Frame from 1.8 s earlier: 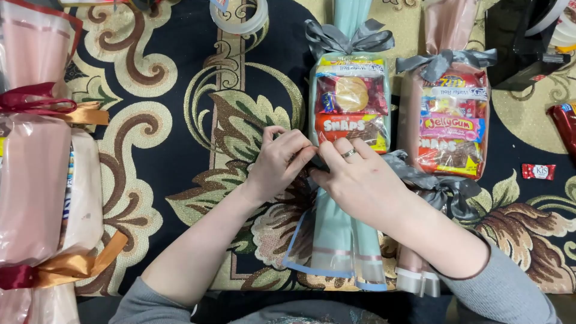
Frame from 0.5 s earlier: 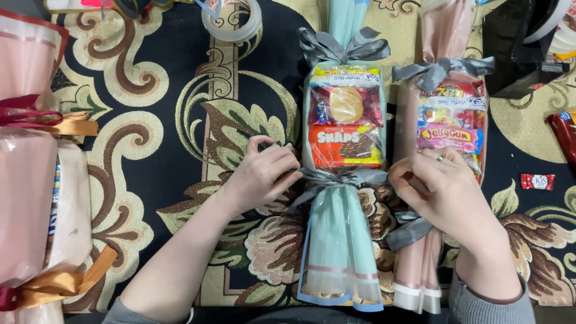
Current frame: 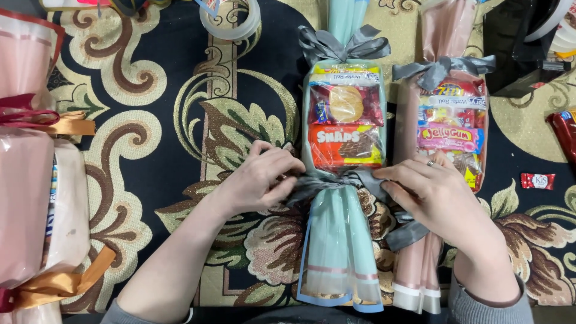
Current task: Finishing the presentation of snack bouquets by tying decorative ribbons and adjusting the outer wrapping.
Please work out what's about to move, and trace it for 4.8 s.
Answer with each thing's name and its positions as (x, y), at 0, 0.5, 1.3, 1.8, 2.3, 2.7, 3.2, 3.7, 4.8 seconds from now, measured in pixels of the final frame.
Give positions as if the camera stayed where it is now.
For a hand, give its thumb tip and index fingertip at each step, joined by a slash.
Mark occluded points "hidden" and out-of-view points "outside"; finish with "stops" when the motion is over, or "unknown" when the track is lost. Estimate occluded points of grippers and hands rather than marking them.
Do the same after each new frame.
mint-green wrapped snack bouquet with grey ribbons: (346, 121) (344, 121) (343, 122) (350, 124) (333, 117) (339, 125) (316, 105) (319, 110) (323, 153)
left hand: (295, 180)/(302, 175) (286, 179)/(288, 183) (276, 183)/(270, 194) (304, 126)/(311, 117) (270, 93)/(329, 96) (279, 95)/(340, 103) (265, 89)/(321, 83) (267, 88)/(326, 87) (282, 98)/(299, 93)
right hand: (386, 187)/(378, 178) (402, 194)/(399, 192) (411, 204)/(404, 201) (384, 155)/(387, 145) (371, 179)/(393, 113) (402, 89)/(370, 88) (502, 129)/(505, 121) (486, 31)/(467, 27) (380, 98)/(350, 86)

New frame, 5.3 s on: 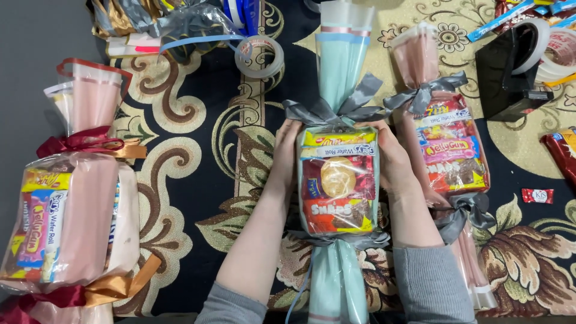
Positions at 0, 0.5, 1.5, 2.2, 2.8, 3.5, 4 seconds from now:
mint-green wrapped snack bouquet with grey ribbons: (338, 182) (340, 184) (343, 174) (356, 171) (345, 171) (347, 178) (345, 184)
left hand: (303, 118)/(298, 118) (316, 128)/(317, 123) (297, 114)/(315, 122) (310, 121)/(317, 119) (303, 120)/(317, 118) (312, 122)/(331, 115) (315, 130)/(329, 121)
right hand: (382, 133)/(360, 127) (379, 120)/(359, 128) (376, 117)/(356, 111) (394, 113)/(372, 107) (394, 123)/(372, 108) (403, 123)/(384, 107) (405, 112)/(367, 100)

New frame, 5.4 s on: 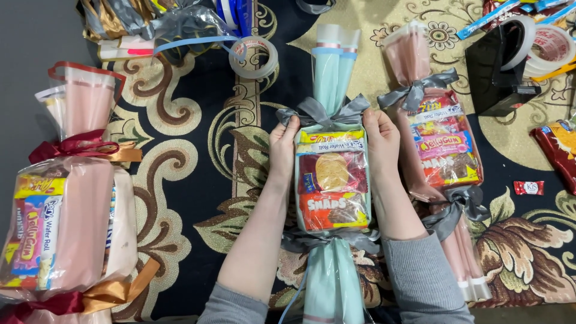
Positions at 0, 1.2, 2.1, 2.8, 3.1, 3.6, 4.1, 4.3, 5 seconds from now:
mint-green wrapped snack bouquet with grey ribbons: (333, 178) (336, 181) (337, 179) (339, 179) (343, 167) (323, 138) (332, 125) (331, 125) (286, 104)
left hand: (298, 117)/(306, 125) (318, 125)/(318, 125) (305, 117)/(312, 127) (306, 116)/(318, 116) (322, 119)/(330, 130) (269, 112)/(303, 111) (286, 119)/(310, 120) (281, 114)/(318, 113) (242, 118)/(273, 99)
right hand: (369, 111)/(366, 129) (361, 83)/(362, 89) (370, 115)/(368, 122) (377, 118)/(372, 117) (401, 110)/(394, 106) (361, 119)/(342, 138) (378, 115)/(350, 134) (376, 111)/(359, 118) (353, 136)/(359, 129)

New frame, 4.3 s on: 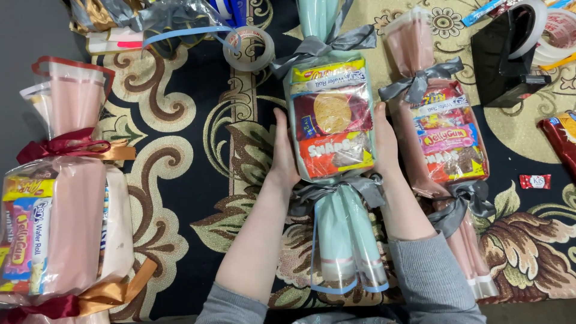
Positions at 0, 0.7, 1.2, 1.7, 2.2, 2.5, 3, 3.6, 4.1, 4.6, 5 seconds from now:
mint-green wrapped snack bouquet with grey ribbons: (331, 119) (283, 98) (282, 98) (302, 107) (318, 118) (307, 119) (338, 108) (343, 156) (336, 160) (335, 165) (339, 165)
left hand: (278, 108)/(317, 106) (236, 114)/(270, 92) (232, 112)/(267, 87) (239, 105)/(302, 94) (255, 104)/(311, 95) (263, 105)/(307, 96) (270, 103)/(302, 92) (301, 111)/(315, 102) (286, 108)/(286, 104) (283, 113)/(295, 112) (279, 105)/(300, 98)
right hand: (378, 103)/(360, 111) (353, 130)/(360, 122) (360, 161)/(360, 160) (351, 131)/(342, 118) (371, 126)/(358, 128) (330, 157)/(339, 125) (367, 110)/(338, 118) (384, 100)/(360, 98) (378, 106)/(357, 104) (373, 118)/(356, 109) (379, 109)/(359, 109)

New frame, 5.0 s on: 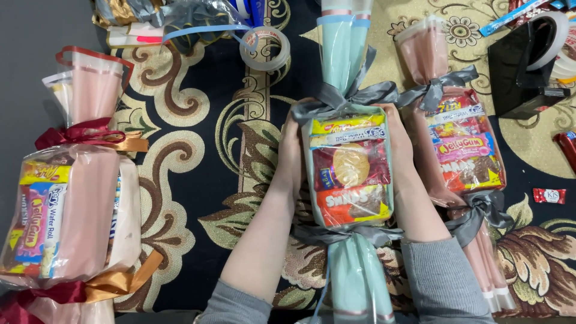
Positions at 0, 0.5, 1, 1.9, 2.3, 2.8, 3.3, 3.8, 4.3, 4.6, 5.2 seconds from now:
mint-green wrapped snack bouquet with grey ribbons: (349, 169) (348, 162) (347, 163) (334, 143) (328, 160) (320, 169) (319, 170) (331, 122) (401, 87) (348, 82) (259, 88)
left hand: (294, 106)/(314, 100) (309, 122)/(331, 119) (313, 105)/(341, 118) (278, 106)/(312, 101) (230, 108)/(214, 96) (253, 97)/(255, 99) (226, 98)/(253, 91) (250, 97)/(276, 92) (348, 150)/(344, 107) (286, 109)/(296, 82) (215, 117)/(232, 81)
right hand: (393, 115)/(372, 114) (394, 109)/(374, 106) (390, 110)/(369, 108) (373, 141)/(361, 113) (361, 152)/(351, 124) (351, 166)/(339, 131) (351, 165)/(336, 133) (366, 138)/(351, 111) (372, 122)/(395, 103) (398, 124)/(387, 101) (383, 135)/(380, 130)

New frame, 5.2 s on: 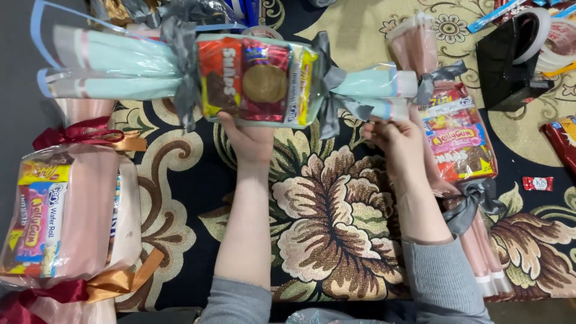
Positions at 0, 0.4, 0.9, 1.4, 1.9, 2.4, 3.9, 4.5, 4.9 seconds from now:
mint-green wrapped snack bouquet with grey ribbons: (257, 81) (247, 95) (244, 96) (247, 98) (240, 99) (241, 97) (237, 96) (234, 99) (233, 99)
left hand: (216, 110)/(231, 75) (187, 122)/(225, 73) (189, 113)/(229, 72) (192, 113)/(230, 75) (191, 123)/(220, 84) (187, 118)/(219, 79) (187, 121)/(214, 85) (193, 131)/(209, 83) (179, 120)/(206, 87)
right hand: (379, 127)/(375, 122) (413, 103)/(400, 116) (388, 134)/(373, 122) (375, 129)/(373, 122) (367, 132)/(386, 137) (386, 114)/(389, 123) (355, 131)/(355, 135) (381, 155)/(375, 160) (371, 132)/(382, 128)

